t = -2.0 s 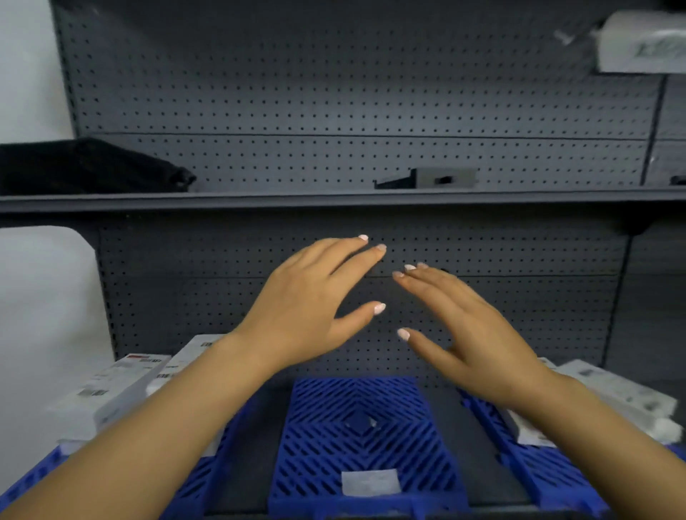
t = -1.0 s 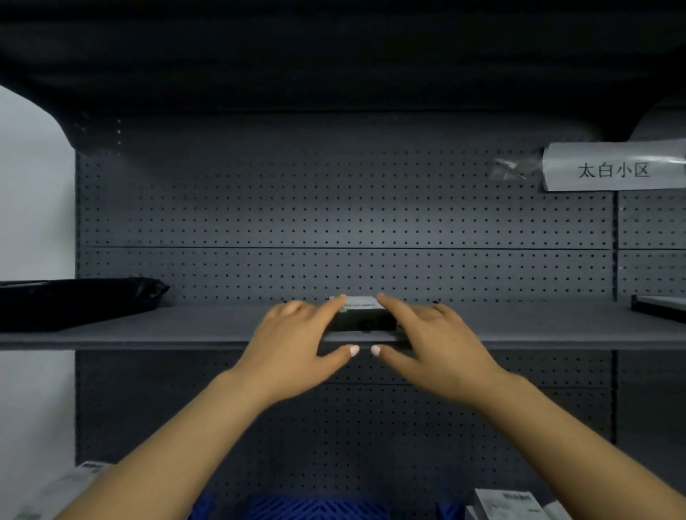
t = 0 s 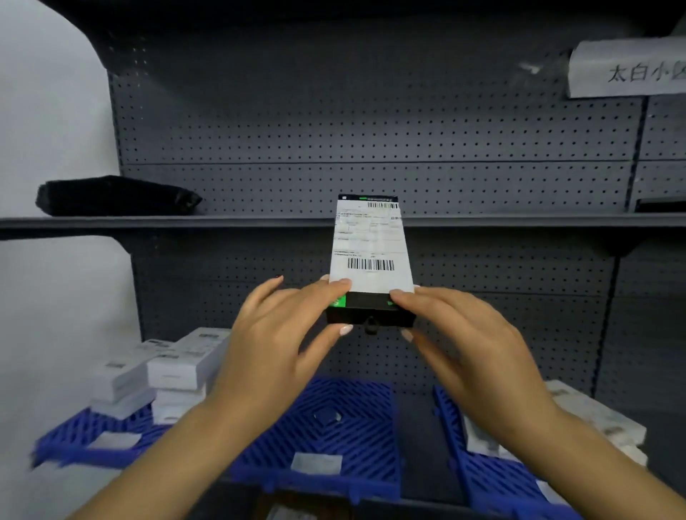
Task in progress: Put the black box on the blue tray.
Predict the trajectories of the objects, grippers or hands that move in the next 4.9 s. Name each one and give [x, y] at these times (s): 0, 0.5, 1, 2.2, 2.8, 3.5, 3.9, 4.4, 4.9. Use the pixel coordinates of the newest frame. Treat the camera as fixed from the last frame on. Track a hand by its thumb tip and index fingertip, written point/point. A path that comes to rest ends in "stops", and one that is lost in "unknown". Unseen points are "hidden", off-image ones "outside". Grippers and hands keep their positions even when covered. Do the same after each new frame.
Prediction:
black box with shipping label: [370, 257] [335, 348] [298, 393] hidden [309, 399] stops
black box with shipping label: [661, 205] [661, 205] [661, 205] [661, 205] [661, 205] [661, 205] [661, 205] outside outside
left hand: [345, 324]/[344, 280] [319, 413]/[319, 367] [282, 425]/[286, 393] [349, 372]/[365, 328] outside outside outside outside outside
right hand: [411, 329]/[396, 290] [374, 413]/[358, 380] [315, 424]/[306, 401] [369, 392]/[376, 350] outside outside outside outside outside

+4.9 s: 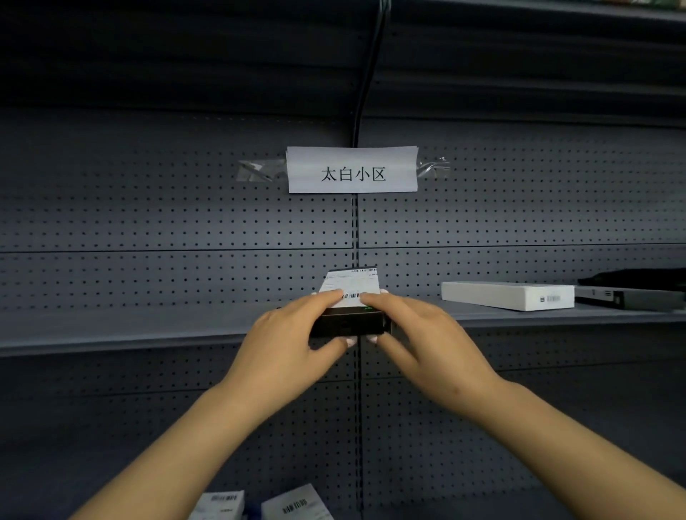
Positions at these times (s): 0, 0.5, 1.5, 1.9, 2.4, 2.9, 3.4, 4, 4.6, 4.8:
black box with shipping label: [350, 302] [400, 346] outside outside outside outside stops
left hand: [355, 335]/[347, 286] [407, 412]/[424, 344] outside outside outside outside outside/[254, 470] [644, 440]/[621, 342] [661, 382]/[631, 319] [670, 390]/[637, 329]
right hand: [371, 329]/[358, 292] [449, 424]/[425, 357] outside outside outside outside outside/[275, 514] outside/[646, 403] outside/[679, 353] outside

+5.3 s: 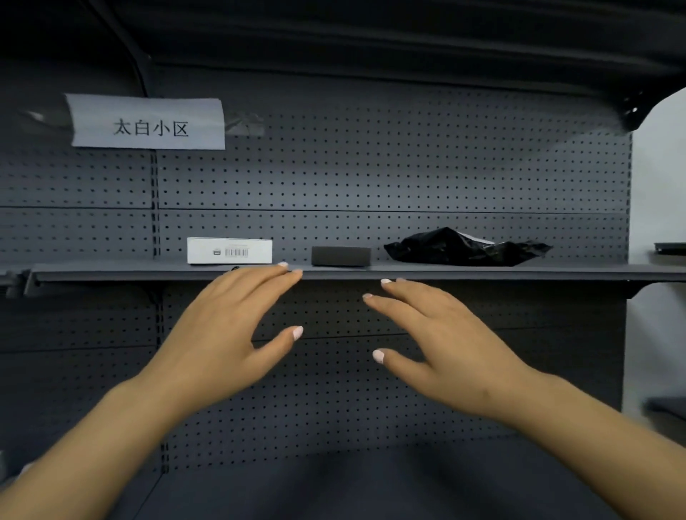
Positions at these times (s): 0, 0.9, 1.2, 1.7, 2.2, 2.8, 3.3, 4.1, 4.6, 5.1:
black box with shipping label: [341, 256] [334, 243] [333, 244] [330, 246] [300, 414] outside outside [97, 498] [68, 487] outside
white box with shipping label: [229, 251] [240, 249] [242, 247] [239, 256] [142, 417] outside outside [29, 491] [35, 487] [35, 487]
left hand: [301, 330]/[302, 272] [282, 273]/[267, 244] [279, 273]/[265, 253] [254, 304]/[259, 256] outside/[132, 476] outside outside outside/[22, 510] outside/[3, 499] outside
right hand: [371, 351]/[360, 289] [311, 269]/[317, 239] [315, 266]/[326, 256] [313, 283]/[321, 245] outside/[284, 458] outside outside outside/[79, 518] outside/[53, 505] outside

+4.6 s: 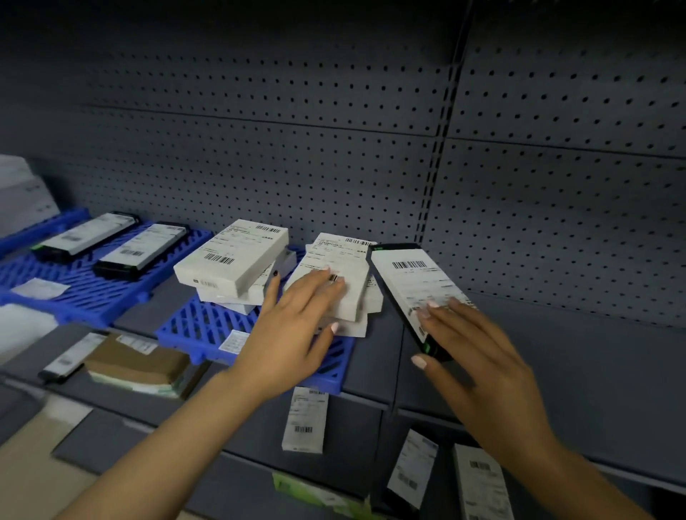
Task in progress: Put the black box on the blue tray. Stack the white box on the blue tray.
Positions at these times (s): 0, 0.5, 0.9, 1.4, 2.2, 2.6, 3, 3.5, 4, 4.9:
black box with shipping label: [421, 292] [254, 274] [53, 256] [104, 238] [134, 235] stops
left hand: [333, 323]/[341, 280] [160, 339]/[170, 300] outside outside outside/[8, 236] outside/[4, 269] [13, 433]/[71, 398] outside outside outside
right hand: [421, 356]/[425, 310] [238, 348]/[246, 293] outside/[17, 268] [54, 270]/[85, 245] [91, 267]/[114, 249] [31, 325]/[55, 297] [46, 474]/[84, 429] outside outside outside

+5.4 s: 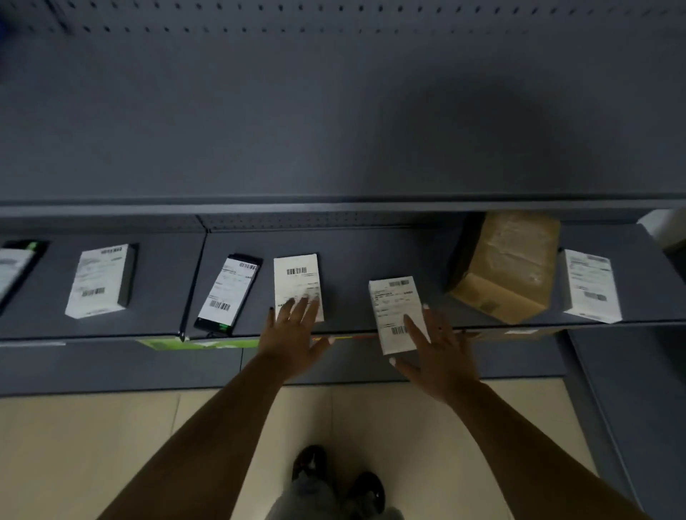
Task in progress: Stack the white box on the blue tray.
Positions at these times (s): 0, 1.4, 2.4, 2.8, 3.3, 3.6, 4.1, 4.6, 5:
white box with shipping label: [298, 286] [162, 355] hidden hidden outside outside outside outside outside
white box with shipping label: [398, 313] [356, 335] hidden hidden outside outside outside outside outside
left hand: [333, 334]/[315, 294] [202, 440]/[193, 361] unknown
right hand: [390, 355]/[408, 311] [353, 432]/[333, 346] unknown

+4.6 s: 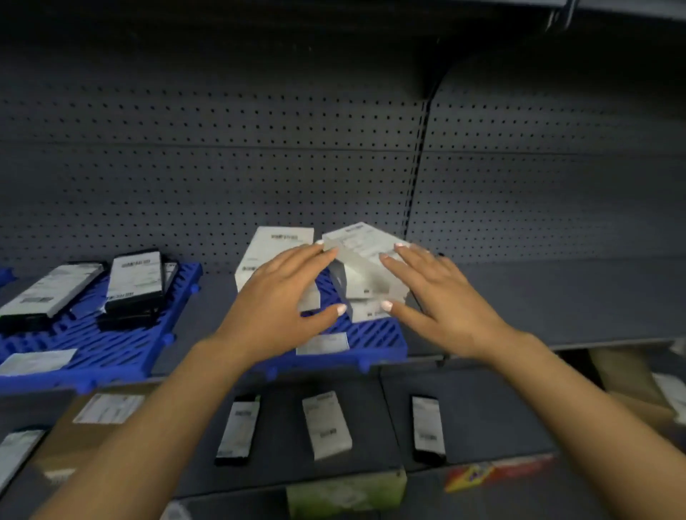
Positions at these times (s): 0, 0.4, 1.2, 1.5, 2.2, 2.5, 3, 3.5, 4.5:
white box with shipping label: [673, 395] [673, 395] [673, 395] [673, 395] [673, 395] [673, 395] [673, 395] [673, 395] outside
left hand: [344, 305]/[335, 244] [425, 409]/[433, 350] outside outside outside outside outside outside outside
right hand: [388, 301]/[382, 252] [461, 436]/[452, 365] unknown

